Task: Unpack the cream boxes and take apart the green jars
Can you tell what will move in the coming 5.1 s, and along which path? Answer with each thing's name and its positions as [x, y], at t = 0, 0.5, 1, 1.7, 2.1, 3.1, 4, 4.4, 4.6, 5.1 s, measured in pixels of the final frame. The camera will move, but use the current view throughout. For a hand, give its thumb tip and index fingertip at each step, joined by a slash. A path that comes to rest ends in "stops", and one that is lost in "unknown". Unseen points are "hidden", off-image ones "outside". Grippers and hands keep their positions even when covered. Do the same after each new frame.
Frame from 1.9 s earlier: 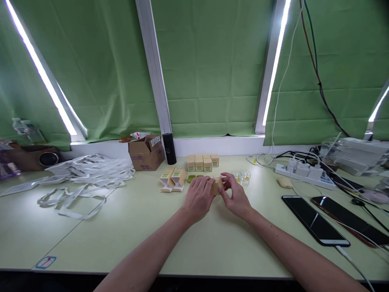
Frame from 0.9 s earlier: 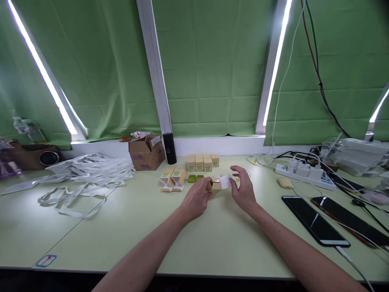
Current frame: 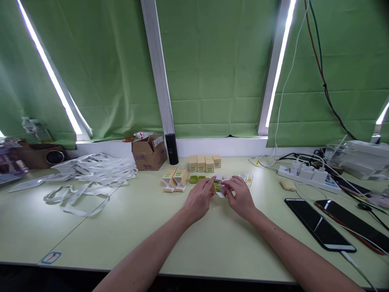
tan cream carton with green label: [215, 187] [217, 188] [213, 183] [203, 174] [205, 174] [212, 173] stops
green jar lid: [218, 187] [222, 185] [226, 183] [221, 192] stops
clear jar shell: hidden hidden [220, 184] [220, 199] stops
left hand: [210, 194]/[216, 176] [213, 195]/[223, 180] [207, 189]/[215, 175] [200, 176]/[198, 170] [197, 175]/[200, 174] [205, 181]/[205, 171] [208, 183]/[206, 171] stops
right hand: [226, 187]/[220, 186] [223, 188]/[223, 191] [231, 176]/[231, 180] [223, 187]/[222, 190] [223, 186]/[220, 185] [215, 171]/[214, 171] [216, 176]/[214, 173] [215, 177]/[214, 173] stops

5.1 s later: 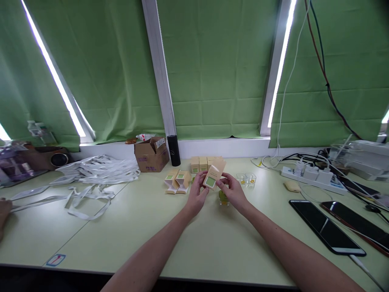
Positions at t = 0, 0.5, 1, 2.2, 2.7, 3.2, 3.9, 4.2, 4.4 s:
left hand: [211, 187]/[208, 173] [210, 189]/[208, 174] [210, 190]/[210, 171] [209, 186]/[208, 170] [208, 185]/[207, 170] [207, 179]/[208, 175] [203, 179]/[203, 178] [203, 183]/[207, 184] [204, 182]/[207, 181]
right hand: [216, 180]/[217, 175] [215, 181]/[217, 176] [219, 177]/[219, 176] [219, 177]/[216, 179] [219, 176]/[216, 180] [220, 176]/[218, 178] [229, 172]/[225, 177] [229, 174]/[226, 179] [228, 176]/[226, 181]

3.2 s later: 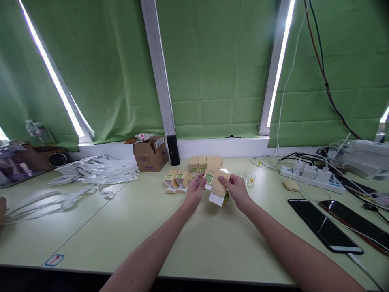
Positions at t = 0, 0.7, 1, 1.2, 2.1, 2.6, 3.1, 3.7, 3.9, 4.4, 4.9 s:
tan cream carton with green label: [216, 180] [209, 177] [212, 182] [213, 182] [173, 206] [176, 204] [178, 202] [177, 196] stops
green jar lid: [226, 195] [226, 195] [226, 195] [226, 195] [226, 195] [226, 195] [226, 195] [225, 192] [225, 191] [218, 180] [220, 180]
clear jar shell: [225, 202] [225, 202] [225, 202] [225, 202] [225, 202] [225, 202] [225, 202] [225, 200] [224, 198] [220, 184] [222, 183]
left hand: [206, 178]/[207, 174] [202, 178]/[202, 177] [202, 183]/[206, 183] [203, 182]/[206, 181] [167, 206]/[164, 198] [168, 203]/[168, 199] [175, 194]/[176, 189] [222, 204]/[223, 188] [223, 199]/[223, 190] [217, 183]/[214, 183] [211, 180]/[214, 183]
right hand: [219, 176]/[217, 177] [228, 172]/[224, 177] [228, 174]/[225, 179] [227, 175]/[225, 180] [226, 177]/[223, 182] [226, 177]/[223, 182] [226, 177]/[223, 182] [228, 179]/[226, 184] [229, 177]/[226, 184] [218, 191]/[219, 178] [226, 181]/[222, 182]

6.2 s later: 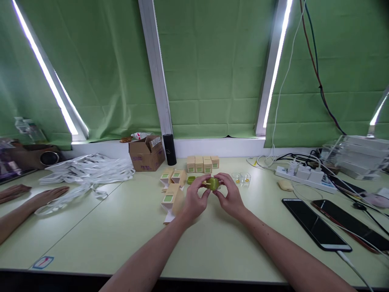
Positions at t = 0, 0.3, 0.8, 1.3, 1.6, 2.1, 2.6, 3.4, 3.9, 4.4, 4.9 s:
green jar lid: [213, 184] [213, 185] [212, 186] [210, 185] [202, 180] [200, 180] [201, 181] [202, 181] [202, 182] [204, 184] [209, 185]
clear jar shell: [217, 184] [217, 186] [217, 186] [216, 185] [216, 181] [218, 176] [235, 167] [249, 187] stops
white inner jar cup: hidden hidden hidden hidden [208, 180] [207, 179] [207, 180] [208, 180] [207, 181] [208, 185] [215, 186]
left hand: [208, 190]/[212, 178] [208, 186]/[213, 181] [206, 185]/[210, 186] [204, 183]/[207, 186] [198, 176]/[199, 180] [199, 176]/[199, 181] [199, 177]/[199, 182] [200, 177]/[200, 182] [201, 179]/[201, 183] [204, 185]/[202, 187] [207, 184]/[206, 188]
right hand: [216, 190]/[214, 178] [215, 193]/[213, 180] [212, 193]/[210, 182] [214, 192]/[211, 181] [219, 189]/[217, 178] [223, 180]/[224, 172] [235, 167]/[238, 169] [259, 188]/[254, 189] [251, 177]/[245, 173] [214, 193]/[210, 178] [212, 191]/[211, 183]

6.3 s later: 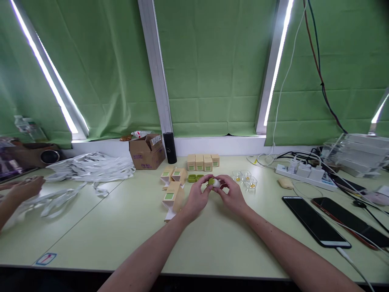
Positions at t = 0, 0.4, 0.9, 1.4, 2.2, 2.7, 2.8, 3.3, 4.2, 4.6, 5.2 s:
white inner jar cup: [216, 183] [216, 185] [215, 185] [215, 186] [216, 184] [221, 177] [222, 176] [226, 174] [226, 181] stops
left hand: [213, 186]/[214, 177] [214, 187]/[213, 176] [213, 187]/[214, 178] [212, 187]/[215, 180] [212, 186]/[216, 179] [211, 188]/[211, 178] [210, 187]/[209, 177] [206, 183]/[204, 172] stops
right hand: [215, 187]/[214, 180] [218, 187]/[213, 180] [217, 188]/[211, 181] [217, 189]/[210, 181] [218, 187]/[213, 181] [221, 180]/[219, 176] [223, 176]/[222, 173] [225, 175]/[225, 171] [232, 185]/[224, 180] [232, 185]/[224, 181] [230, 182]/[225, 177]

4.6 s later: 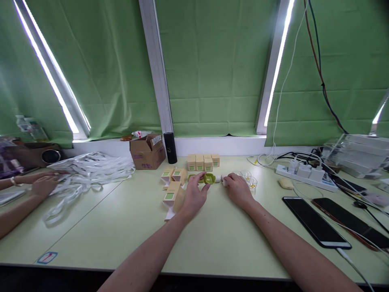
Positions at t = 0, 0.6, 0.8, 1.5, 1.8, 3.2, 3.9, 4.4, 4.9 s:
green jar lid: [209, 178] [210, 177] [211, 176] [216, 181] [218, 182] [216, 185] [215, 187] [216, 184] [216, 182]
left hand: [207, 184]/[206, 174] [208, 184]/[206, 173] [209, 183]/[206, 173] [212, 180]/[217, 193] [213, 182]/[214, 190] [210, 186]/[211, 187] [210, 187]/[210, 190] [211, 185]/[211, 182] [212, 188]/[212, 176]
right hand: [232, 186]/[224, 181] [230, 182]/[225, 178] [223, 186]/[218, 178] [217, 190]/[216, 175] [217, 189]/[217, 176] [217, 192]/[214, 180] [216, 193]/[213, 180] [215, 189]/[213, 177] [215, 186]/[216, 173]

